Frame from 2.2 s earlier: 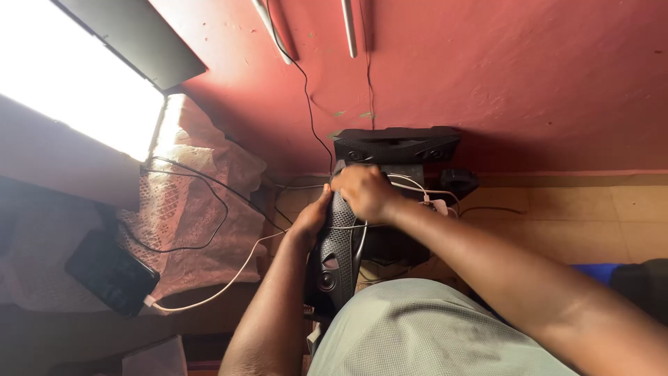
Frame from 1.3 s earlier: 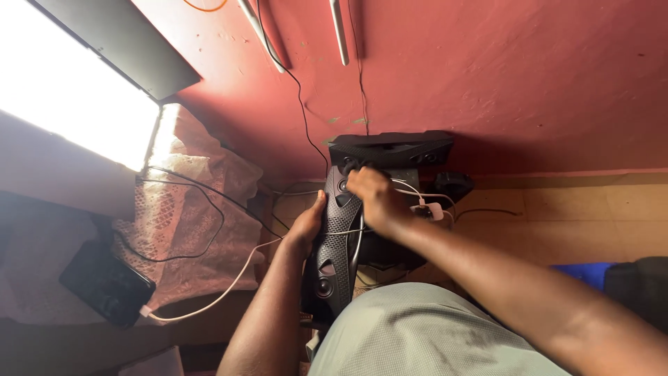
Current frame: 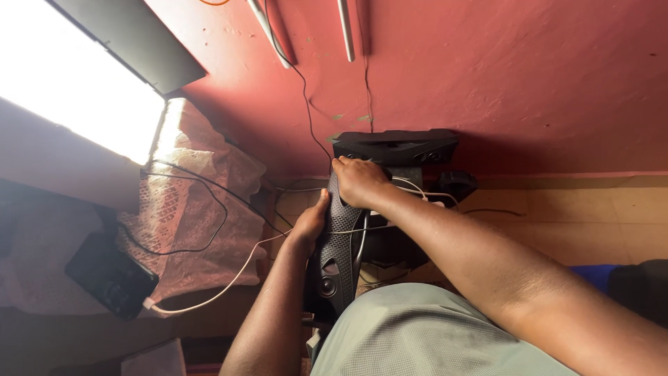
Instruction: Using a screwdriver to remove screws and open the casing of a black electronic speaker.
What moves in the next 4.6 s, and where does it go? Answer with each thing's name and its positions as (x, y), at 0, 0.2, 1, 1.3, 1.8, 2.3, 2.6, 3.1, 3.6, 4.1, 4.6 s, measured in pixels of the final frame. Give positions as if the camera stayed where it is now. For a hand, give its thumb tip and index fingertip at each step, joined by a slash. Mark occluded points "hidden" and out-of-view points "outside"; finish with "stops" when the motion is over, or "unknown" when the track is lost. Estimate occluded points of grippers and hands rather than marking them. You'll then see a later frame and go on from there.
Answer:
black tower speaker: (337, 244) (335, 244) (334, 243) (335, 241) (334, 222) (328, 197) (319, 227) (321, 242) (320, 244) (322, 237) (321, 245)
small dark cloth: (384, 171) (380, 181) (374, 171) (372, 167) (369, 159) (348, 185) (353, 184) (318, 189) (318, 185) (342, 173) (321, 200)
left hand: (325, 191)/(342, 208) (323, 192)/(343, 208) (322, 191)/(342, 205) (326, 187)/(348, 203) (372, 205)/(319, 160) (349, 216)/(310, 165) (325, 232)/(318, 175) (326, 234)/(326, 188) (324, 234)/(330, 190) (320, 232)/(327, 182) (314, 227)/(325, 190)
right hand: (344, 178)/(337, 161) (343, 193)/(341, 168) (359, 180)/(347, 167) (355, 169)/(361, 161) (350, 166)/(365, 154) (331, 191)/(344, 179) (357, 165)/(354, 167) (318, 187)/(316, 182) (318, 183)/(319, 183) (332, 163)/(334, 162) (323, 198)/(322, 193)

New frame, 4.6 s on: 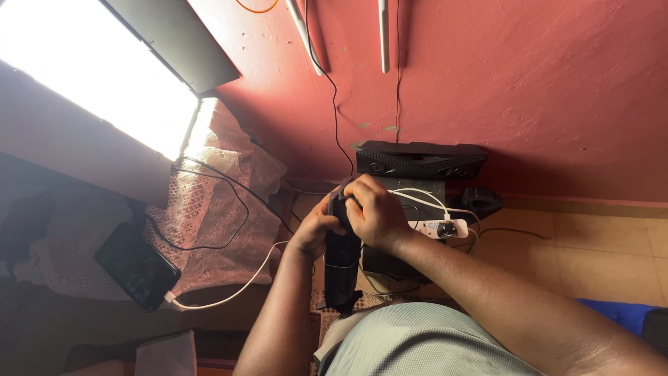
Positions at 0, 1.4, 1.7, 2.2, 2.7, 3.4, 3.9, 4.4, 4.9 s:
black tower speaker: (342, 249) (339, 254) (338, 253) (340, 252) (339, 255) (341, 250) (341, 249) (334, 255) (327, 245)
small dark cloth: (349, 204) (330, 206) (328, 206) (332, 200) (323, 202) hidden hidden hidden hidden
left hand: (338, 229)/(351, 194) (331, 223)/(342, 201) (329, 229)/(344, 202) (328, 232)/(346, 204) (327, 230)/(342, 204) (328, 234)/(347, 209) (331, 208)/(338, 199) (322, 212)/(322, 207) (312, 214)/(314, 197)
right hand: (351, 202)/(350, 197) (336, 206)/(329, 201) (339, 197)/(331, 195) (338, 200)/(335, 186) (325, 204)/(325, 185) (329, 179)/(335, 186) (332, 173)/(341, 181) (289, 216)/(288, 195) (319, 166)/(328, 179)

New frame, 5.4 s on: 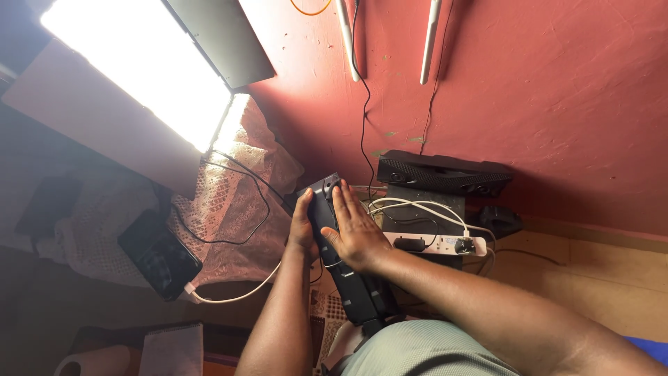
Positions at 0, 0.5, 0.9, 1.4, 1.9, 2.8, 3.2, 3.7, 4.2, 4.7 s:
black tower speaker: (345, 261) (343, 263) (355, 259) (366, 238) (376, 199) (398, 197) (383, 194) (353, 218) (335, 239) (336, 260)
small dark cloth: (333, 198) (339, 211) (362, 203) (391, 193) (419, 179) hidden hidden hidden (383, 201) (385, 219)
left hand: (308, 191)/(330, 190) (307, 195)/(331, 197) (317, 192)/(336, 191) (343, 171)/(354, 171) (383, 160)/(373, 146) (435, 231)/(399, 182) (379, 211)/(369, 185) (352, 175)/(355, 188) (319, 206)/(340, 210) (318, 226)/(338, 233)
right hand: (322, 230)/(339, 187) (334, 248)/(345, 204) (324, 200)/(329, 177) (360, 142)/(373, 159) (420, 132)/(410, 158) (408, 168)/(391, 181) (401, 183)/(383, 179) (355, 247)/(354, 195) (383, 217)/(376, 186) (378, 203)/(376, 196)

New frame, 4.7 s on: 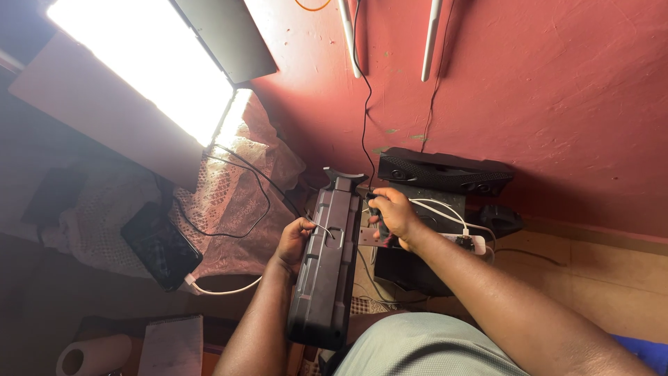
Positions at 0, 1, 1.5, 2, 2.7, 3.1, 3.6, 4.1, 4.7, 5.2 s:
black tower speaker: (329, 257) (337, 264) (334, 254) (334, 251) (341, 253) (337, 248) (337, 250) (336, 241) (337, 242) (336, 253)
small dark cloth: (379, 217) (340, 219) (331, 236) (325, 264) (346, 245) (343, 254) (348, 253) (357, 233) (354, 242) (334, 221)
left hand: (311, 223)/(331, 230) (323, 218)/(342, 230) (317, 208)/(335, 217) (315, 207)/(332, 215) (321, 205)/(334, 212) (317, 203)/(331, 209) (319, 204)/(334, 209) (315, 197)/(333, 206) (319, 200)/(333, 207) (323, 203)/(335, 213)
right hand: (372, 201)/(370, 194) (349, 225)/(337, 216) (346, 241)/(331, 237) (339, 265)/(334, 259) (334, 234)/(331, 231) (339, 246)/(338, 242) (340, 249)/(344, 242) (348, 215)/(344, 209) (351, 222)/(346, 217) (340, 217)/(330, 212)

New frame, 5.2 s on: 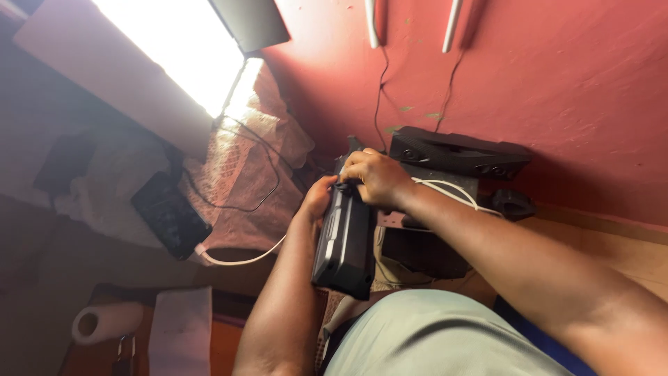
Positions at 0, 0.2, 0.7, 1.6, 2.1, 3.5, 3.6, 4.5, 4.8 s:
black tower speaker: (345, 226) (347, 221) (347, 223) (337, 202) (334, 197) (347, 230) (348, 231) (342, 248) (340, 253)
small dark cloth: (348, 190) (348, 193) (341, 200) (332, 221) (335, 197) (366, 195) (370, 191) (355, 202) (361, 185)
left hand: (334, 176)/(346, 186) (334, 173)/(347, 182) (344, 182)/(351, 175) (320, 169)/(336, 175) (324, 167)/(338, 172) (333, 185)/(350, 201) (333, 188)/(349, 199) (338, 201)/(353, 211) (341, 204)/(354, 211)
right hand: (354, 185)/(344, 181) (358, 195)/(343, 191) (347, 196)/(333, 194) (340, 223)/(334, 218) (339, 194)/(339, 193) (368, 193)/(367, 190) (370, 188)/(370, 184) (357, 209)/(352, 201) (362, 190)/(359, 187)

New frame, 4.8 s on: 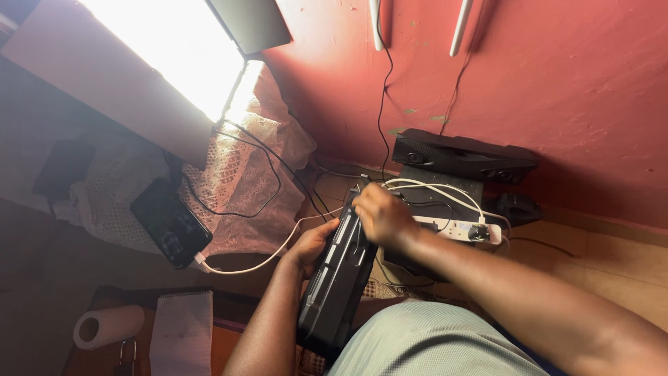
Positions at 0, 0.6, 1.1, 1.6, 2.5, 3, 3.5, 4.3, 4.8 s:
small dark cloth: (357, 204) (365, 213) (393, 194) (406, 217) (368, 180) (378, 203) (371, 193) (372, 183) (370, 184)
left hand: (337, 221)/(351, 227) (333, 212)/(353, 234) (352, 232)/(356, 223) (346, 212)/(353, 220) (374, 222)/(372, 233) (373, 227)/(368, 238) (367, 226)/(366, 231) (357, 218)/(360, 225) (356, 217)/(359, 226)
right hand: (358, 209)/(355, 206) (365, 227)/(360, 217) (394, 192)/(393, 186) (389, 203)/(395, 205) (367, 183)/(364, 173) (394, 211)/(376, 204) (385, 198)/(368, 189) (369, 195)/(368, 175) (371, 194)/(366, 177)

